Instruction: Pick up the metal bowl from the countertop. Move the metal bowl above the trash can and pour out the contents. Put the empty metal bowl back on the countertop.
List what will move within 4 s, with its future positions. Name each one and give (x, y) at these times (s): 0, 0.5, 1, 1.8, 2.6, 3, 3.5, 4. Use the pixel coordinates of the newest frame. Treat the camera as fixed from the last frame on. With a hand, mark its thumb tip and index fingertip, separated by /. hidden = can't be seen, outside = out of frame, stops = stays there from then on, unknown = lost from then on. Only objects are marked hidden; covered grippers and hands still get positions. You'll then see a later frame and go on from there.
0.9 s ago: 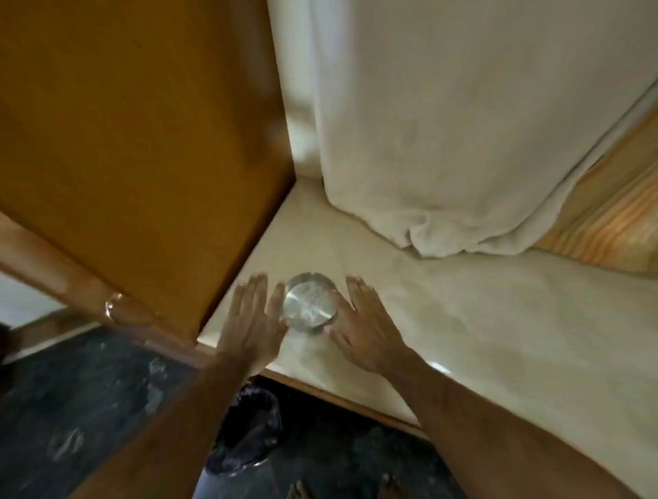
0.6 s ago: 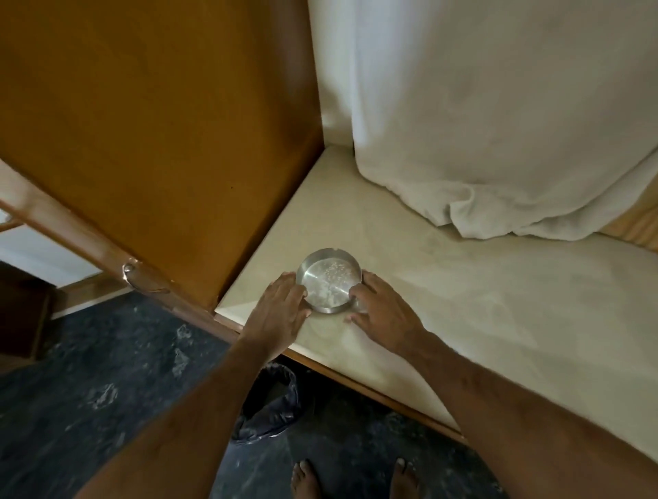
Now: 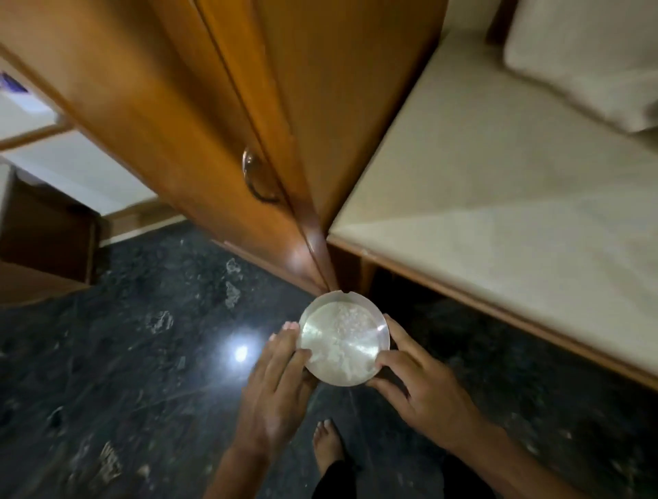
round steel bowl: (343, 339) (337, 345) (340, 329) (343, 328) (344, 332) (346, 329) (347, 267) hidden
left hand: (320, 370)/(307, 348) (320, 364)/(313, 340) (320, 321)/(327, 323) (322, 330)/(336, 327) (322, 327)/(337, 325) (321, 321)/(332, 324) (276, 251)/(292, 266) unknown
right hand: (367, 382)/(373, 369) (352, 366)/(355, 349) (347, 324)/(354, 317) (324, 373)/(330, 329) (322, 361)/(331, 318) (341, 335)/(361, 308) (384, 221)/(353, 235) unknown

